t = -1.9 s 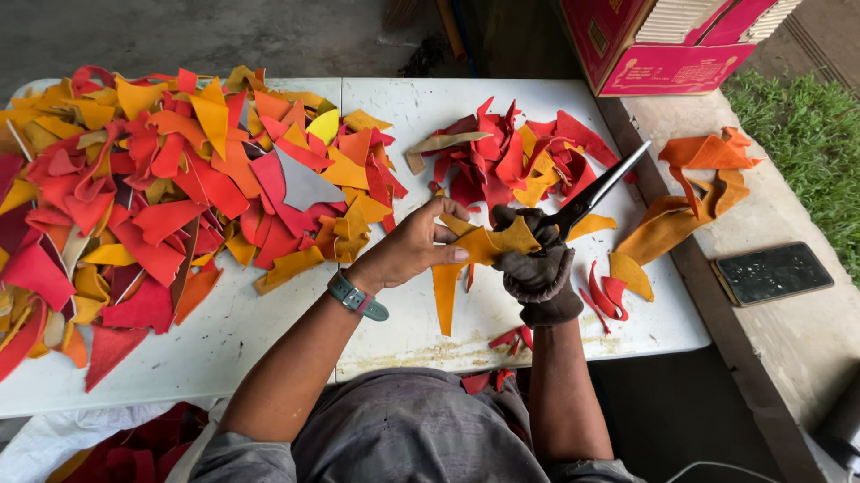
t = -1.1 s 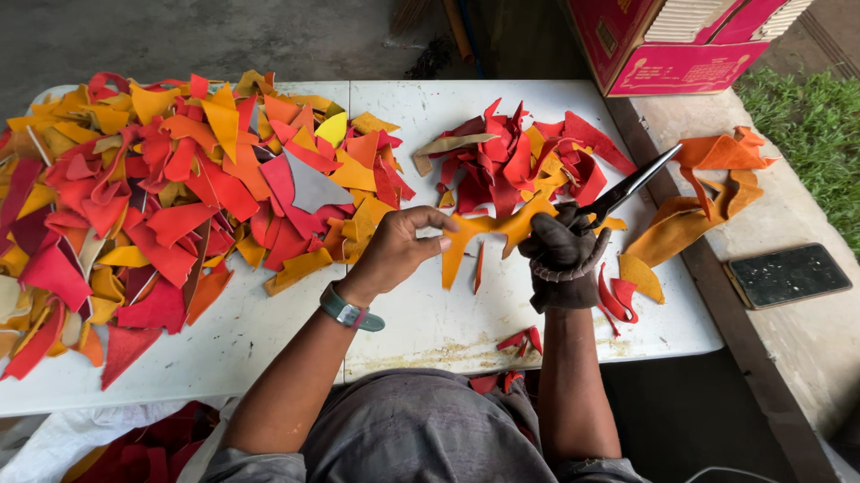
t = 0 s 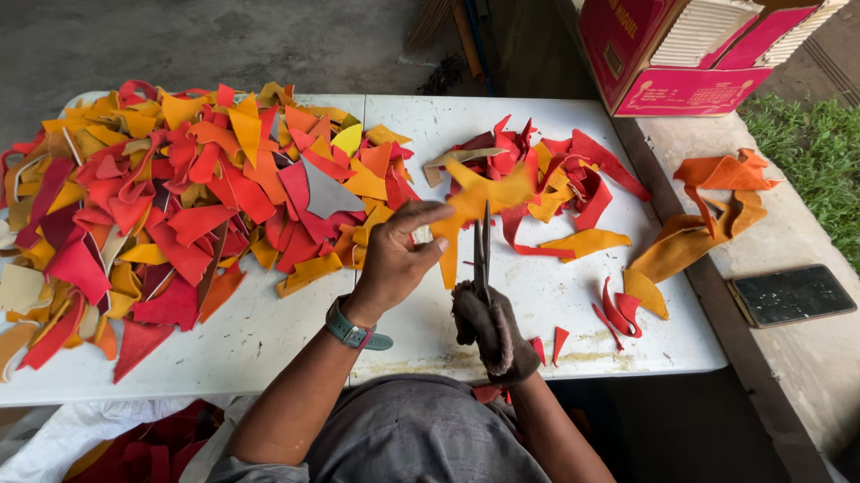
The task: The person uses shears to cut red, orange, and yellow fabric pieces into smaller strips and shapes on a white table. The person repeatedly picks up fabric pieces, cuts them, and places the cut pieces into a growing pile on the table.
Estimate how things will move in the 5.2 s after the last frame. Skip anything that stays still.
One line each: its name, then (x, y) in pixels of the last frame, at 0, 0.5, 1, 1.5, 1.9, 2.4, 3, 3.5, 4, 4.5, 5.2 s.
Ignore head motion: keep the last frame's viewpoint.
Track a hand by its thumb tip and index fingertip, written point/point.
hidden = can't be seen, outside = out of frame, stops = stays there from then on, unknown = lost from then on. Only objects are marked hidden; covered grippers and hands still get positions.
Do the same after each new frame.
large black shears: (482, 275) (472, 275) (483, 269) (480, 270) (480, 267) (479, 270) (484, 269) (495, 251) (588, 275) (582, 275) (585, 262)
branching yellow fabric piece: (486, 193) (472, 198) (501, 213) (496, 209) (498, 211) (493, 208) (497, 208) (522, 224) (486, 242) (494, 248) (495, 341)
tapered yellow fabric strip: hidden hidden hidden hidden hidden hidden hidden (486, 276) (196, 109) (235, 153) (235, 153)
left hand: (444, 241)/(453, 206) (451, 234)/(457, 198) (467, 250)/(471, 220) (468, 244)/(470, 214) (463, 230)/(465, 215) (461, 223)/(456, 208) (470, 227)/(463, 212) (485, 247)/(479, 236) (259, 141)/(251, 122) (484, 253)/(484, 247) (498, 339)/(482, 314)
right hand: (463, 298)/(457, 314) (451, 302)/(444, 310) (455, 292)/(452, 304) (454, 294)/(452, 295) (453, 294)/(450, 295) (451, 296)/(449, 294) (456, 294)/(456, 302) (469, 288)/(466, 299) (536, 306)/(539, 292) (536, 295)/(534, 296) (539, 274)/(538, 277)

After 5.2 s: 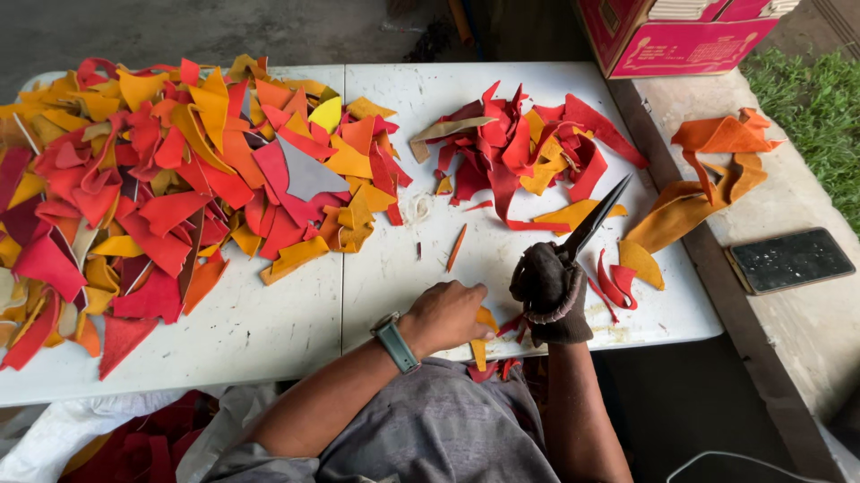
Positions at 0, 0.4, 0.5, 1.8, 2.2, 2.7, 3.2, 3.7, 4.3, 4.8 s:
large black shears: (574, 244) (565, 237) (566, 238) (529, 235) (510, 237) (538, 234) (516, 235) (527, 230) (526, 215) (495, 249)
branching yellow fabric piece: (484, 329) (482, 304) (490, 270) (446, 224) (446, 233) (433, 218) (448, 269) (461, 240) (460, 225) (438, 194)
left hand: (487, 326)/(470, 301) (493, 309)/(479, 291) (488, 284)/(477, 259) (441, 240)/(448, 229) (443, 246)/(448, 234) (429, 235)/(433, 222) (437, 272)/(446, 256) (432, 240)/(424, 200) (445, 233)/(446, 227) (427, 201)/(423, 181)
right hand: (527, 258)/(526, 260) (532, 243)/(527, 264) (534, 236)/(525, 254) (492, 247)/(478, 251) (481, 270)/(475, 268) (480, 268)/(475, 264) (480, 269)/(484, 269) (488, 256)/(485, 248) (474, 246)/(477, 241) (467, 264)/(457, 278)

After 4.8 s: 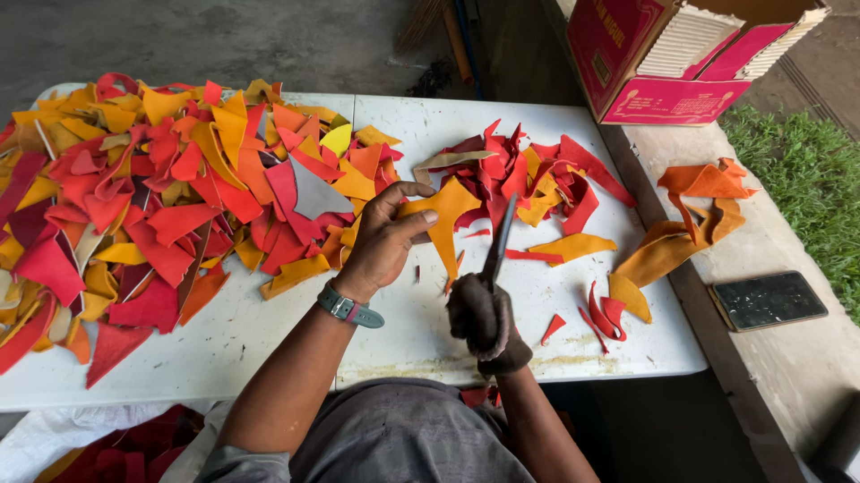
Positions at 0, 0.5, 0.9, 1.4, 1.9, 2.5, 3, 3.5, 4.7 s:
large black shears: (493, 266) (471, 268) (477, 265) (479, 263) (484, 254) (498, 265) (475, 289) (534, 251) (457, 274)
branching yellow fabric piece: (445, 209) (462, 218) (465, 224) (466, 230) (469, 251) (445, 249) (421, 255) (466, 243) (435, 205)
left hand: (433, 216)/(430, 197) (453, 221)/(449, 206) (459, 221)/(452, 211) (462, 224)/(454, 216) (467, 243)/(461, 235) (447, 239)/(444, 229) (435, 246)/(426, 223) (448, 242)/(432, 230) (439, 230)/(439, 201)
right hand: (466, 279)/(455, 292) (445, 291)/(439, 290) (446, 290)/(440, 290) (450, 292)/(447, 295) (454, 285)/(452, 286) (474, 289)/(465, 306) (470, 306)/(464, 311) (465, 268)/(464, 259) (435, 299)/(438, 296)

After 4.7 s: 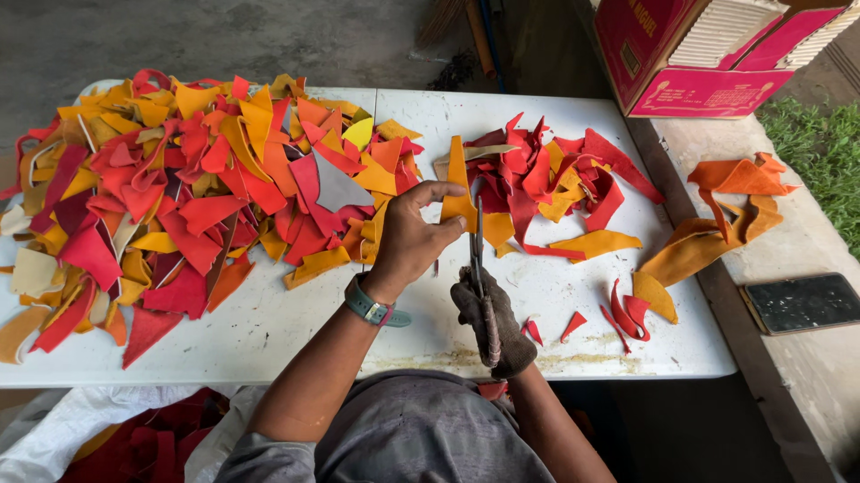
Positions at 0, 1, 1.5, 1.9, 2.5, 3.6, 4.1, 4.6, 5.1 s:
large black shears: (478, 266) (551, 261) (688, 288) (686, 279) (663, 278) (647, 281) (563, 247) (527, 256) (525, 263)
branching yellow fabric piece: (458, 195) (352, 128) (289, 141) stops
long wide yellow fabric piece: (595, 243) (595, 243) (595, 243) (595, 243) (595, 243) (548, 193) (491, 216) (474, 204) (502, 223)
thin orange fabric sliver: (479, 260) (479, 260) (479, 260) (515, 311) hidden hidden hidden hidden hidden
small yellow fabric offcut: (499, 232) (499, 232) (479, 222) (507, 296) (509, 328) (507, 386) stops
tiny yellow fabric triangle: (509, 240) (509, 240) (509, 240) (509, 240) (530, 263) hidden hidden hidden hidden
left hand: (462, 220)/(462, 191) (368, 160)/(358, 123) (467, 247)/(466, 222) (489, 289)/(494, 273) (536, 314)/(542, 272) (519, 198)/(516, 160) (487, 201)/(485, 147) (486, 191)/(485, 182) (497, 221)/(494, 212)
right hand: (456, 290)/(459, 288) (526, 282)/(514, 291) (657, 298)/(629, 297) (668, 289)/(638, 288) (629, 289)/(609, 295) (596, 287)/(592, 287) (506, 268)/(510, 278) (486, 276)/(490, 288) (507, 293)/(510, 294)

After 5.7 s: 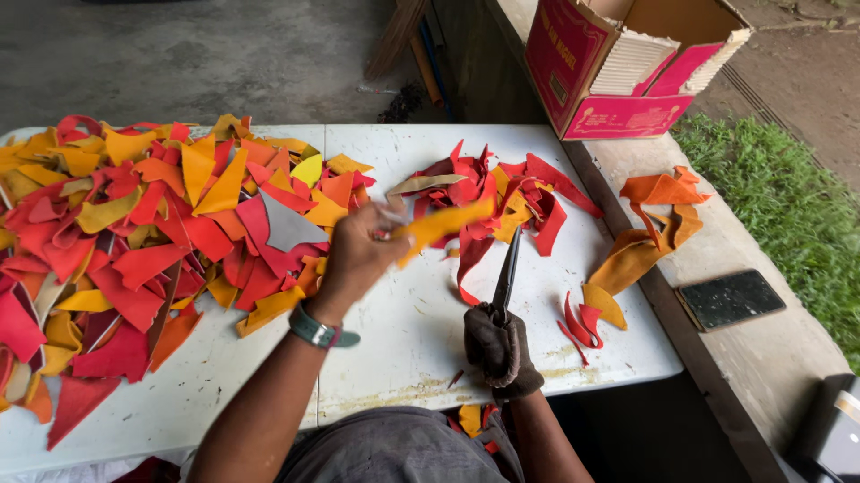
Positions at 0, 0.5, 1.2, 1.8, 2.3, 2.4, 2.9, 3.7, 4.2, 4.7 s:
large black shears: (501, 298) (495, 265) (507, 258) (528, 257) (444, 282) (447, 280) (438, 286) (516, 253) (493, 274) (479, 269)
long wide yellow fabric piece: (446, 224) (447, 265) (423, 281) (418, 256) (419, 199) (421, 196) (414, 189) (413, 272) (436, 267) (390, 245)
left hand: (408, 239)/(402, 220) (432, 291)/(439, 270) (401, 270)/(383, 218) (419, 268)/(410, 222) (426, 230)/(423, 180) (428, 231)/(425, 175) (419, 235)/(418, 181) (399, 276)/(387, 231) (419, 289)/(433, 273) (400, 258)/(399, 237)
right hand: (471, 314)/(472, 327) (455, 292)/(456, 283) (465, 288)/(468, 276) (484, 278)/(480, 293) (424, 309)/(419, 302) (425, 306)/(419, 300) (416, 310)/(415, 312) (468, 274)/(463, 269) (469, 291)/(456, 296) (455, 289)/(440, 290)

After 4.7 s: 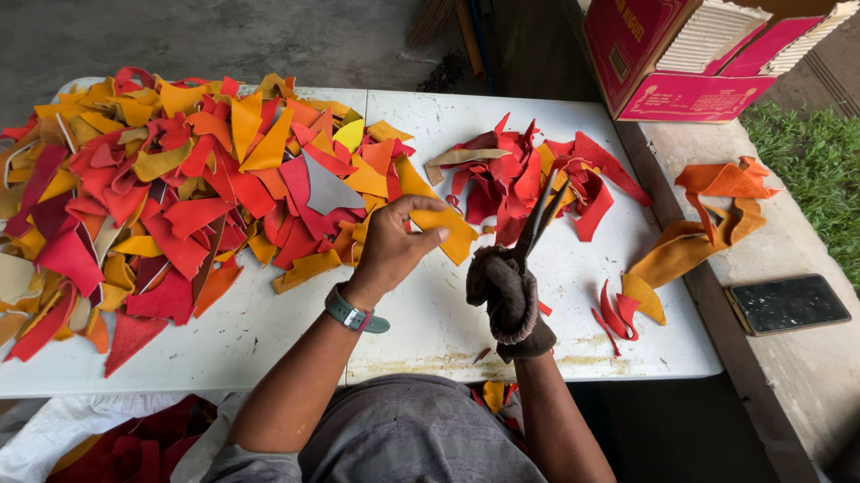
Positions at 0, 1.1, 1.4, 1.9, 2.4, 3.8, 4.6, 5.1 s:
large black shears: (523, 247) (467, 271) (466, 274) (468, 277) (460, 280) (502, 256) (637, 281) (635, 273)
long wide yellow fabric piece: (435, 215) (449, 187) (451, 188) (453, 214) (445, 223) (481, 287) (205, 152) (205, 152)
left hand: (443, 230)/(443, 209) (452, 210)/(455, 161) (453, 211)/(457, 163) (458, 236)/(460, 191) (443, 216)/(453, 178) (480, 278)/(493, 235) (370, 248)/(361, 219) (531, 304)/(529, 292)
right hand: (496, 265)/(480, 266) (441, 290)/(443, 291) (446, 292)/(444, 301) (444, 287)/(443, 290) (438, 294)/(440, 308) (482, 287)/(468, 286) (604, 293)/(591, 299) (601, 287)/(594, 298)

